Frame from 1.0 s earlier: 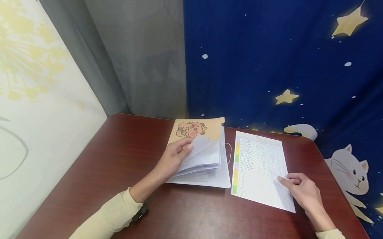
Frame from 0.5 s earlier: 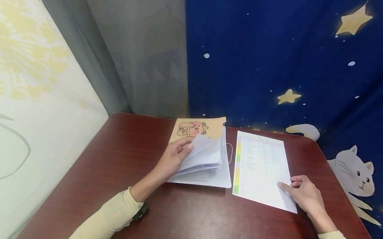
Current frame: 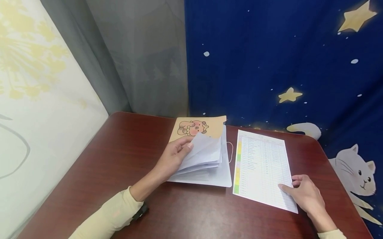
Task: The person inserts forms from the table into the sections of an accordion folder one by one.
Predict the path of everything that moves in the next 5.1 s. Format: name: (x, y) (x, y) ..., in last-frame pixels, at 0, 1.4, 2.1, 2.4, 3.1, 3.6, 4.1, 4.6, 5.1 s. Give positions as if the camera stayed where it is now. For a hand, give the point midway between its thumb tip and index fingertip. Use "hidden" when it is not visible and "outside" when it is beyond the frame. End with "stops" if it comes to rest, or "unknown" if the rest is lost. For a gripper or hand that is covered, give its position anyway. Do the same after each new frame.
white printed form with colored edge: (264, 168) (263, 169) (264, 168) (264, 167) (266, 164) (268, 164) (271, 160) (281, 155) (278, 151)
right hand: (285, 183) (286, 182) (285, 181) (285, 181) (282, 177) (284, 177) (286, 177) (299, 177) (295, 173)

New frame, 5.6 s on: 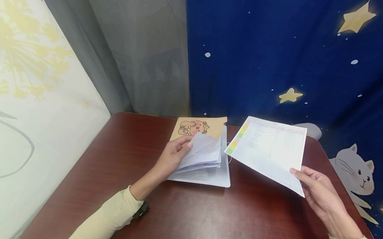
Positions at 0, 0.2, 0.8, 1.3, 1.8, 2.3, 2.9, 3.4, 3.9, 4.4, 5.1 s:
white printed form with colored edge: (271, 149) (266, 148) (265, 148) (254, 148) (245, 146) (240, 144) (238, 142) (232, 142) (224, 143) (218, 144) (208, 146)
right hand: (288, 172) (284, 172) (285, 167) (273, 165) (263, 161) (259, 158) (258, 154) (251, 152) (242, 151) (236, 151) (225, 150)

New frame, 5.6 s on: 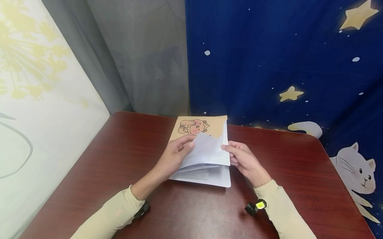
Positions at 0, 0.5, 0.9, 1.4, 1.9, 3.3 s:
left hand: (194, 142) (194, 142) (195, 143) (196, 143) (197, 147) (209, 178)
right hand: (218, 148) (214, 148) (213, 150) (211, 149) (219, 147) (248, 173)

